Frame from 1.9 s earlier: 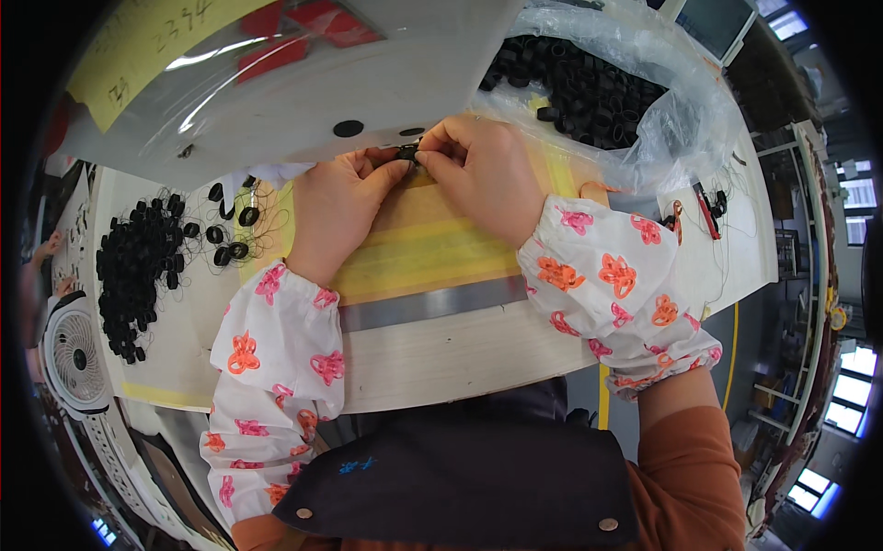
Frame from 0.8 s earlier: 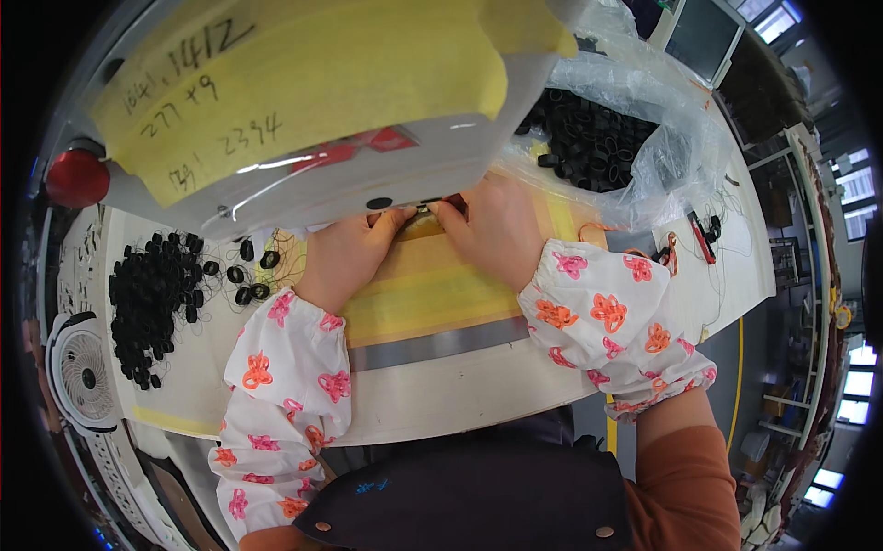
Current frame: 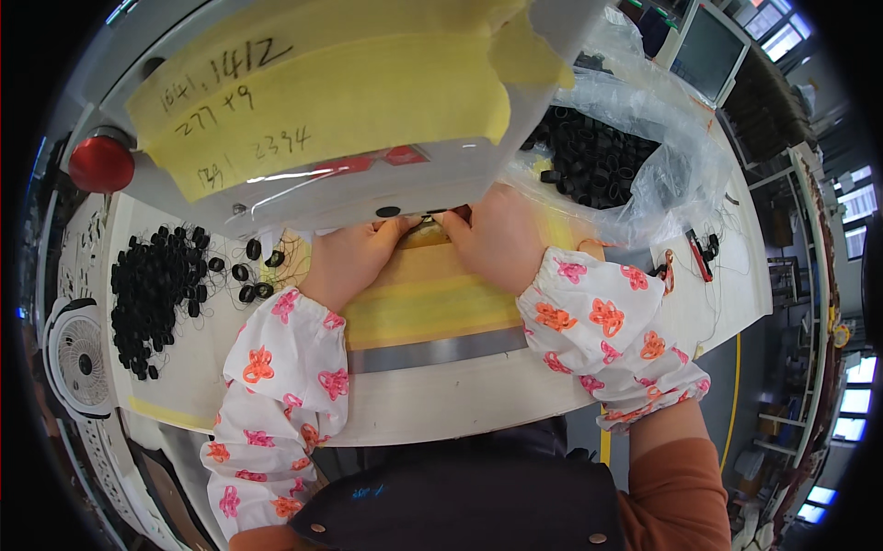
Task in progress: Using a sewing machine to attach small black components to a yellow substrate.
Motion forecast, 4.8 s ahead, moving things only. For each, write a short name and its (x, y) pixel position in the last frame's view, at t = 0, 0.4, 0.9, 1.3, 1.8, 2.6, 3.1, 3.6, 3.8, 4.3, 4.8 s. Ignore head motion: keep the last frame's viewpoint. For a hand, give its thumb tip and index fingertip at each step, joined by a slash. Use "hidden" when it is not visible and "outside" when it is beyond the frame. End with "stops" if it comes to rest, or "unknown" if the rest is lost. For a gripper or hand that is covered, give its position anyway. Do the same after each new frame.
small black fabric loop: (426, 218) (429, 212) (390, 248) (317, 268) (311, 272) stops
small black fabric loop: hidden hidden hidden hidden (492, 150) (440, 229) (430, 228) (421, 228) (422, 224) (420, 210) (418, 207)
left hand: (406, 221)/(400, 219) (424, 211)/(378, 238) (360, 254)/(345, 269) (304, 245)/(300, 236) (410, 220)/(388, 219) (406, 233)/(406, 232) (429, 258)/(423, 247) (423, 238)/(410, 230) (417, 238)/(407, 221) (418, 218)/(406, 212) (408, 212)/(399, 211)
right hand: (446, 214)/(455, 211) (441, 207)/(450, 203) (437, 217)/(449, 211) (489, 146)/(489, 133) (496, 154)/(497, 140) (444, 236)/(443, 216) (432, 265)/(428, 250) (436, 234)/(439, 217) (434, 232)/(437, 214) (438, 209)/(441, 202) (437, 206)/(440, 199)

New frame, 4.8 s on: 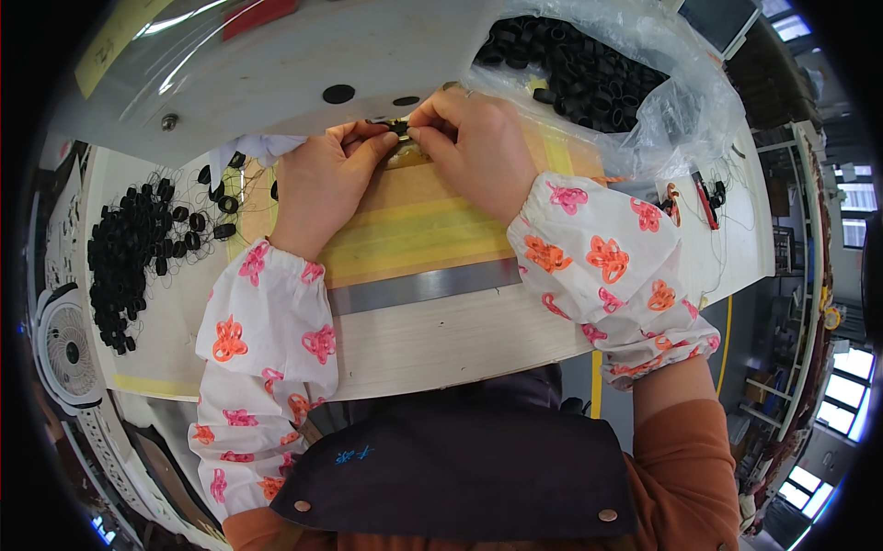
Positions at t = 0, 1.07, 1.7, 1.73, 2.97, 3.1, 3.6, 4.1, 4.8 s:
small black fabric loop: (399, 129) (393, 129) (424, 131) (421, 133) (394, 151) (392, 146) (398, 128) stops
left hand: (388, 135)/(378, 136) (385, 136)/(367, 140) (371, 180)/(380, 166) (372, 183)/(381, 168) (393, 171)/(390, 151) (389, 153)/(382, 140) (391, 140)/(384, 140) (388, 142)/(372, 143) (391, 142)/(371, 146)
right hand: (420, 127)/(424, 120) (415, 127)/(434, 123) (394, 133)/(418, 125) (391, 144)/(412, 137) (409, 166)/(419, 154) (411, 149)/(422, 137) (421, 133)/(427, 123) (425, 133)/(432, 126) (424, 139)/(433, 130)

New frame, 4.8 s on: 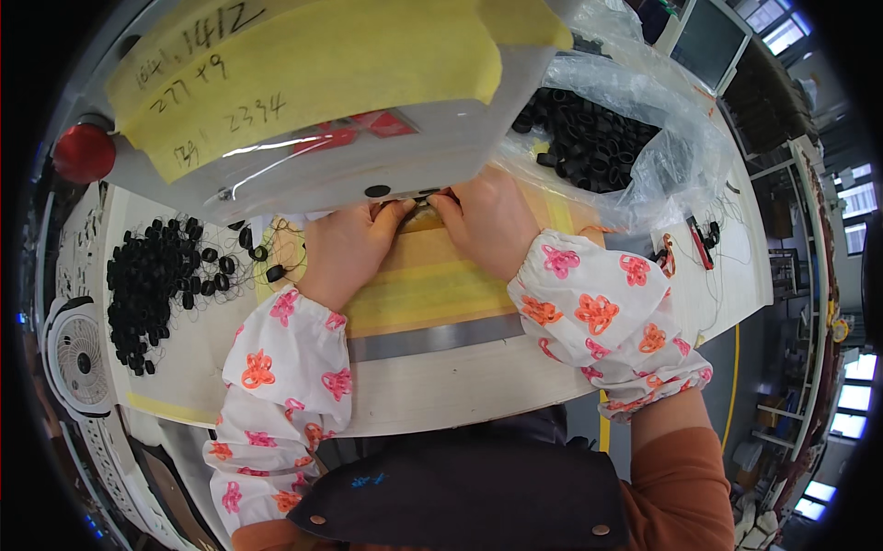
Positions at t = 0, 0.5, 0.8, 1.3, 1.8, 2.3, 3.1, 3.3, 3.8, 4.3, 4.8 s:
small black fabric loop: (421, 201) (414, 197) (424, 197) (319, 247) stops
small black fabric loop: hidden hidden hidden hidden hidden (440, 216) (402, 235) (408, 232) (422, 213) (419, 194) (415, 190)
left hand: (409, 202)/(389, 204) (401, 199)/(391, 204) (406, 196)/(392, 199) (273, 242)/(264, 258) (399, 209)/(387, 184) (402, 207)/(390, 205) (422, 242)/(408, 235) (419, 242)/(414, 235) (413, 221)/(404, 212) (413, 204)/(400, 200) (403, 197)/(395, 197)
right hand: (438, 200)/(446, 191) (434, 190)/(441, 185) (434, 191)/(445, 186) (508, 131)/(511, 124) (505, 137)/(515, 132) (436, 234)/(438, 218) (424, 251)/(425, 224) (428, 249)/(426, 230) (430, 220)/(435, 204) (435, 197)/(438, 184) (433, 192)/(437, 183)

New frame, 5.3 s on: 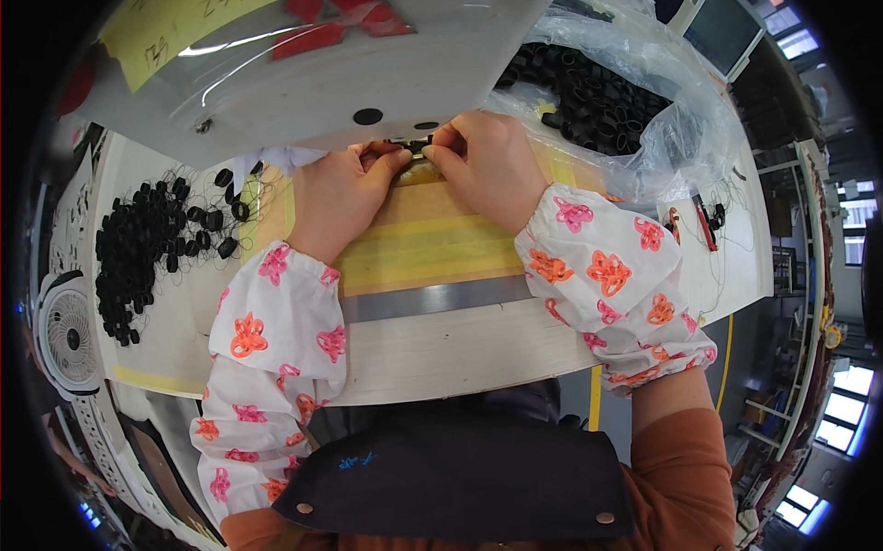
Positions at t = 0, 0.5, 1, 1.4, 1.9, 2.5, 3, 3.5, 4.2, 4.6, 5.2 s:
small black fabric loop: (417, 146) (411, 147) (430, 139) (452, 191) (447, 217) (414, 163) (414, 148) (415, 150) (416, 151) (408, 152) (401, 161)
left hand: (403, 155)/(386, 154) (404, 153)/(386, 154) (409, 147)/(393, 145) (438, 212)/(441, 205) (417, 177)/(408, 178) (407, 173)/(402, 163) (402, 154)/(398, 153) (404, 158)/(387, 156) (403, 156)/(392, 157) (395, 154)/(380, 158) (391, 180)/(371, 195)
right hand: (437, 149)/(451, 145) (433, 151)/(446, 143) (446, 143)/(460, 136) (450, 167)/(451, 163) (447, 229)/(439, 209) (431, 166)/(441, 159) (433, 147)/(438, 140) (437, 150)/(444, 144) (436, 150)/(444, 142) (430, 152)/(437, 147) (421, 158)/(434, 152)

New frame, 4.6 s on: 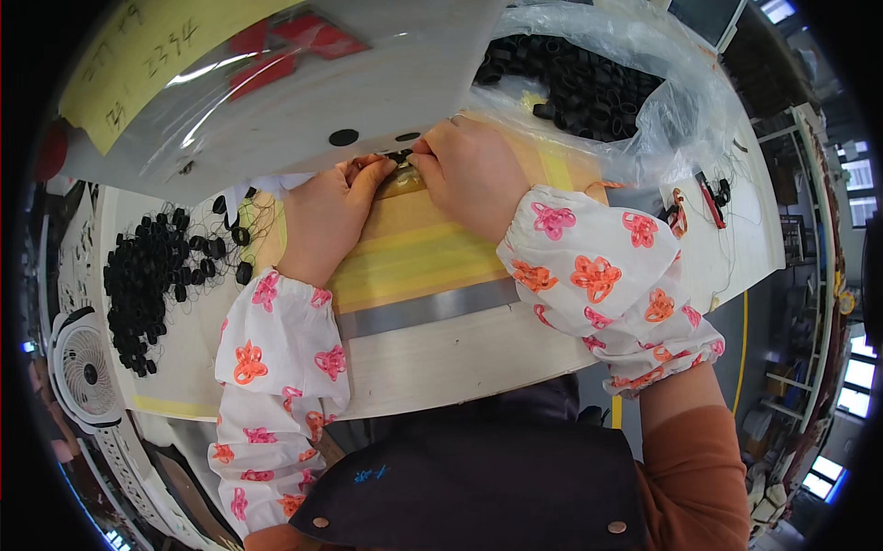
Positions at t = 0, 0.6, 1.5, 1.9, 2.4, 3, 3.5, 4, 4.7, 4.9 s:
small black fabric loop: hidden hidden (429, 158) (418, 180) (419, 200) (383, 189) (414, 178) (409, 167) (407, 158) (406, 152)
left hand: (387, 162)/(374, 167) (386, 189)/(368, 206) (382, 177)/(358, 165) (385, 169)/(372, 174) (419, 222)/(411, 189) (397, 195)/(390, 190) (401, 195)/(387, 187) (397, 178)/(391, 167) (404, 167)/(390, 161) (403, 162)/(390, 159)
right hand: (422, 156)/(429, 150) (414, 164)/(426, 156) (441, 162)/(421, 139) (424, 189)/(408, 169) (423, 192)/(427, 176) (415, 191)/(407, 177) (424, 186)/(425, 163) (422, 177)/(428, 160) (426, 155)/(428, 145) (427, 154)/(429, 145)

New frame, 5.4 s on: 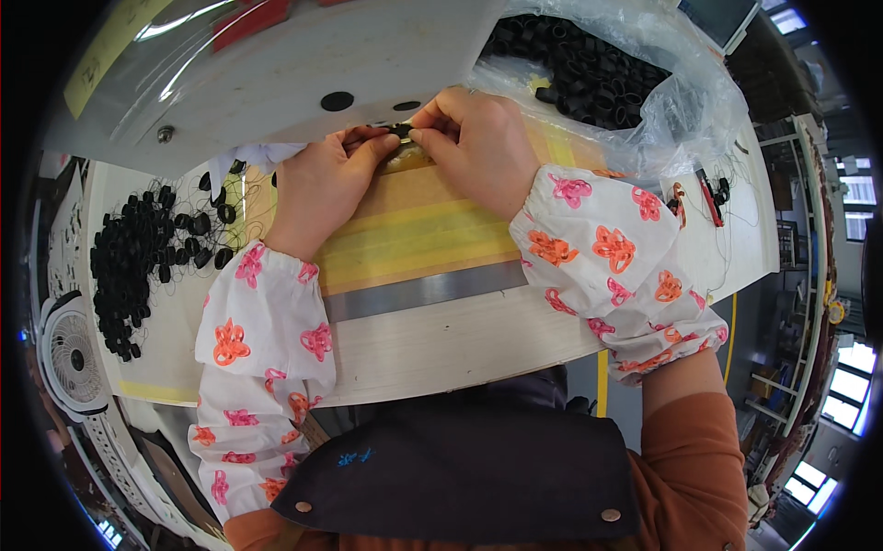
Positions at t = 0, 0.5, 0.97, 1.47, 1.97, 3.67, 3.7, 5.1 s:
small black fabric loop: (402, 131) (400, 137) (394, 135) (397, 126) (408, 244) (403, 138) stops
left hand: (390, 137)/(378, 139) (391, 142)/(381, 143) (384, 142)/(368, 148) (370, 171)/(376, 159) (363, 169)/(375, 160) (389, 143)/(375, 150) stops
right hand: (420, 130)/(425, 120) (423, 135)/(443, 132) (418, 134)/(437, 129) (399, 140)/(421, 131) (397, 245)/(394, 226) (427, 135)/(435, 133) stops

